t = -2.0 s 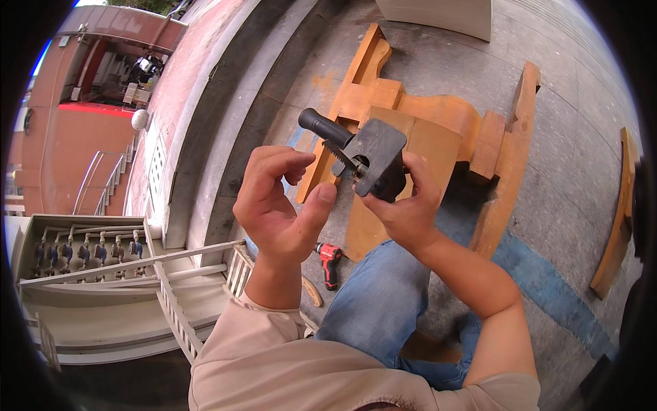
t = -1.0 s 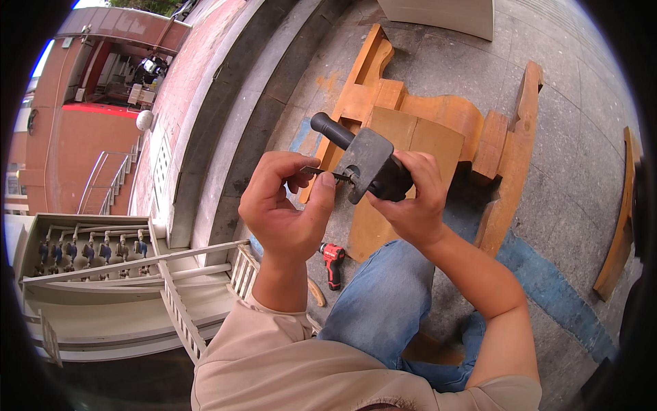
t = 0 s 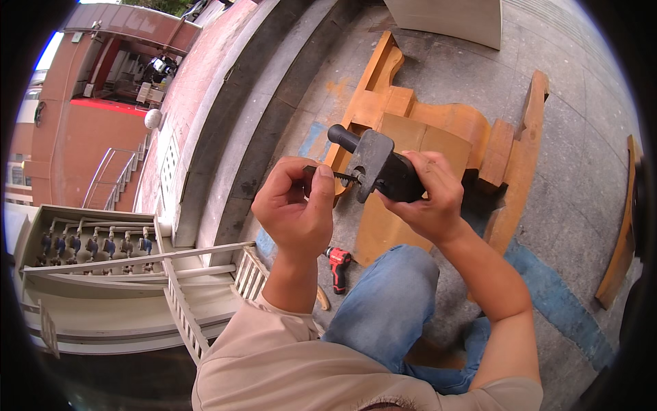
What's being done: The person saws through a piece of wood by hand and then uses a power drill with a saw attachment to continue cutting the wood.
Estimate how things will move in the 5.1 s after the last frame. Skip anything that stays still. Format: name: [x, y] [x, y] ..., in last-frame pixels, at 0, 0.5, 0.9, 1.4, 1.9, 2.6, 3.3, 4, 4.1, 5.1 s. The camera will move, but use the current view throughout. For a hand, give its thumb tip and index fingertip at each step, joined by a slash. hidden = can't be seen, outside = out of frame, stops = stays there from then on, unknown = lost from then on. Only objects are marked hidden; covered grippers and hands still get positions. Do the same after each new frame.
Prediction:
black reciprocating saw attachment: [384, 169] [397, 159] [401, 163] [399, 170] [398, 172] [396, 168] [403, 162] [398, 169] [399, 169] [392, 178]
left hand: [323, 163]/[320, 166] [328, 165]/[323, 153] [391, 215]/[383, 206] [379, 209]/[378, 202] [374, 213]/[374, 209] [353, 191]/[362, 191] [367, 193]/[371, 184] [380, 209]/[386, 220] [383, 210]/[387, 220] [344, 203]/[375, 215]
right hand: [389, 186]/[404, 153] [386, 182]/[394, 163] [394, 163]/[391, 161] [401, 170]/[386, 162] [410, 182]/[378, 156] [389, 174]/[386, 155] [398, 164]/[390, 152] [398, 180]/[381, 162] [399, 181]/[382, 162] [406, 215]/[390, 182]

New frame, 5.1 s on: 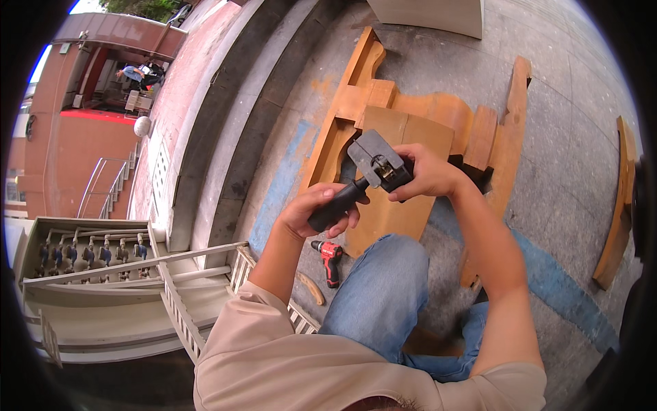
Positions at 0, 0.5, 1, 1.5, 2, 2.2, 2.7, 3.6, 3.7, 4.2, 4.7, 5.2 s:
black reciprocating saw attachment: [378, 164] [314, 143] [345, 158] [374, 166] [402, 174] [412, 183] [396, 147] [383, 158] [382, 156] [381, 154] [380, 156] [381, 169]
left hand: [330, 189]/[362, 201] [331, 167]/[321, 169] [359, 180]/[352, 177] [375, 189]/[370, 189] [384, 188]/[381, 172] [390, 193]/[392, 176] [385, 179]/[374, 166] [380, 188]/[371, 187] [375, 181]/[368, 180] [376, 192]/[367, 188] [370, 176]/[359, 176] [367, 191]/[360, 179]
right hand: [393, 199]/[376, 168] [438, 143]/[455, 106] [423, 158]/[437, 114] [455, 129]/[448, 114] [391, 153]/[413, 149] [398, 167]/[427, 169] [398, 169]/[404, 159] [381, 181]/[393, 166] [378, 176]/[393, 168] [378, 175]/[391, 162] [373, 174]/[392, 165] [371, 182]/[383, 192]

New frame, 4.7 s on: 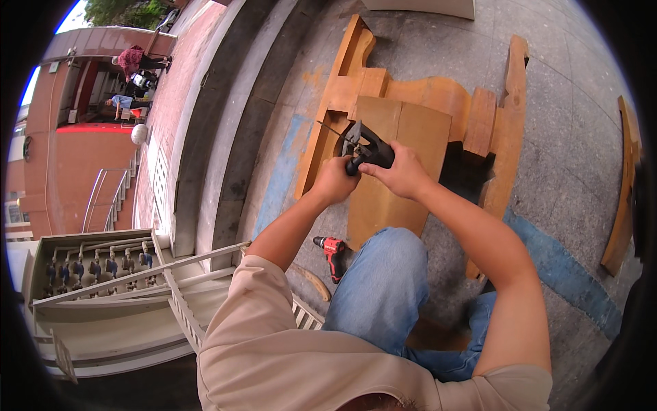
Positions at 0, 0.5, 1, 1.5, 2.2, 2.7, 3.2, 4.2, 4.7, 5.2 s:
black reciprocating saw attachment: [370, 150] [372, 163] [314, 179] [300, 183] [323, 187] [345, 184] [395, 181] [535, 258] [539, 258] [538, 263]
left hand: [362, 171]/[351, 172] [360, 187]/[352, 175] [327, 175]/[320, 176] [308, 179]/[311, 181] [338, 184]/[333, 184] [357, 182]/[349, 180] [396, 172]/[387, 153] [517, 252]/[533, 228] [512, 268]/[519, 253] [501, 288]/[515, 282]
right hand: [363, 169]/[383, 158] [362, 178]/[375, 187] [403, 116]/[421, 108] [416, 116]/[443, 118] [414, 117]/[440, 117] [414, 116]/[440, 117] [397, 187]/[407, 172] [508, 300]/[511, 249] [511, 262]/[542, 221] [518, 248]/[549, 220]

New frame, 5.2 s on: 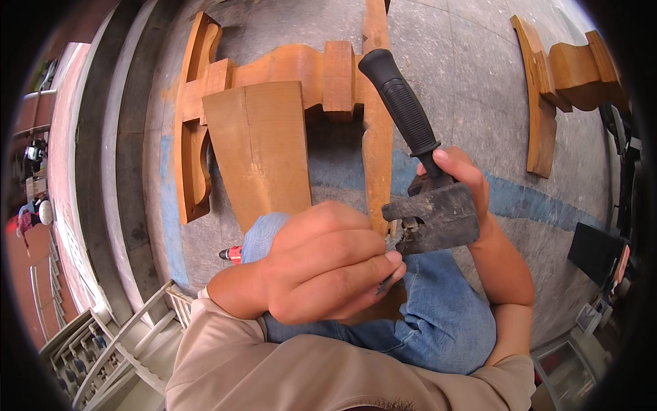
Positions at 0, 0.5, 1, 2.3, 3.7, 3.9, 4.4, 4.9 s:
black reciprocating saw attachment: [433, 211] [413, 193] [408, 159] [432, 138] [432, 129] [428, 126] [425, 133] [429, 160]
left hand: [388, 260]/[397, 256] [360, 214]/[358, 201] [372, 173]/[364, 153] [348, 142]/[357, 157] [366, 150]/[385, 163] [363, 153]/[377, 167] [378, 171]/[378, 168] [368, 188]/[386, 202]
right hand: [408, 196]/[435, 155] [397, 199]/[411, 149] [375, 201]/[395, 145] [454, 127]/[418, 124] [416, 150]/[406, 135] [410, 147]/[405, 131] [413, 156]/[407, 129] [425, 218]/[399, 112]

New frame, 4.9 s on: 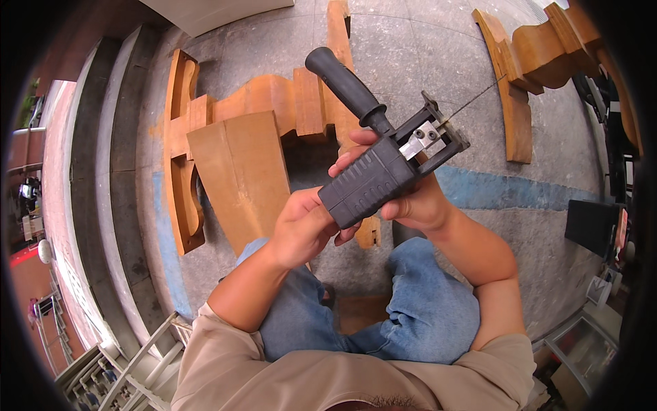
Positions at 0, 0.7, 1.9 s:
black reciprocating saw attachment: [385, 167] [376, 151] [229, 207]
left hand: [335, 201]/[354, 211] [337, 197]/[349, 196] [252, 305]/[243, 306]
right hand: [385, 219]/[353, 129] [364, 189]/[354, 138] [231, 228]/[233, 208]

